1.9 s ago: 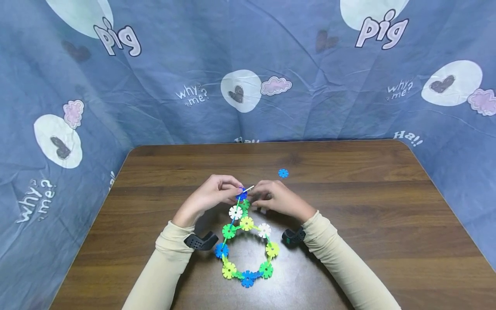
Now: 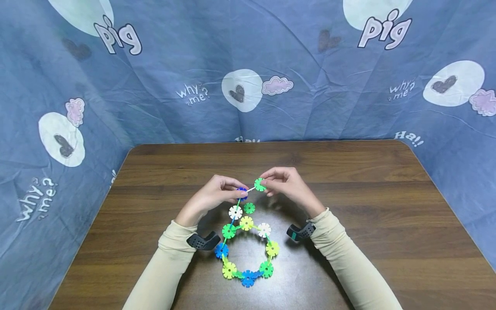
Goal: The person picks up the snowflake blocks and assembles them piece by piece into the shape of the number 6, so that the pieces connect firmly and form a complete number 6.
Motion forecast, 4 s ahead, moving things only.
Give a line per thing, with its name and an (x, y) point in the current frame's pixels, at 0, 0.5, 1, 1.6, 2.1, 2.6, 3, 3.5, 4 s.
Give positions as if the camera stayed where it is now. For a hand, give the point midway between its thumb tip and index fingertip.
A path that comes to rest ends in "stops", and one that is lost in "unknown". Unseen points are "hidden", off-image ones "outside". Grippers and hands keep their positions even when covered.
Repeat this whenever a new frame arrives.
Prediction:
multicolored snowflake block assembly: (246, 223) (245, 224) (244, 225) (242, 229) (242, 230) stops
white snowflake block: (251, 189) (249, 190) (246, 192) (239, 195) stops
light green snowflake block: (260, 185) (257, 188) (254, 187) (247, 189) stops
green snowflake block: (250, 208) (250, 208) (250, 208) (250, 208) (250, 208) (249, 211) (253, 202) (257, 191) (254, 193)
right hand: (253, 182) (251, 184) (249, 182) (245, 193) (241, 207) (243, 210) (248, 200) (252, 190) (250, 195)

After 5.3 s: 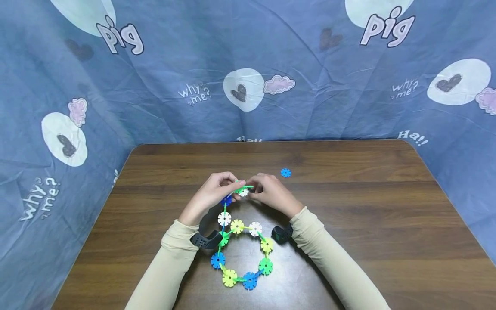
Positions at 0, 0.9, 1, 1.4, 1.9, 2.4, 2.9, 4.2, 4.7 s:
white snowflake block: (243, 192) (252, 199) (254, 201) (261, 192) (260, 190) (259, 191) (258, 188) stops
blue snowflake block: (286, 173) (286, 173) (286, 173) (286, 173) (286, 173) (286, 173) (286, 173) (285, 177) (278, 187)
right hand: (240, 190) (245, 199) (248, 200) (257, 192) (257, 188) (255, 190) (256, 184) (276, 178) (271, 186)

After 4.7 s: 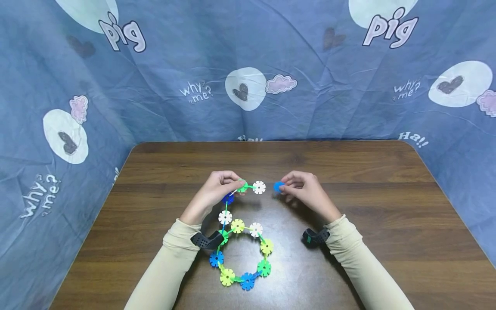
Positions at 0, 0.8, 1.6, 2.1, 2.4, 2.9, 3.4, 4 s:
multicolored snowflake block assembly: (238, 226) (238, 226) (237, 226) (236, 225) (236, 226) (236, 228) (238, 226) (248, 219)
blue snowflake block: (279, 187) (271, 187) (269, 190) (268, 190) (268, 192) (269, 193) (271, 185) (272, 180)
right hand: (273, 186) (266, 189) (265, 191) (263, 193) (264, 194) (266, 197) (265, 186) (262, 219)

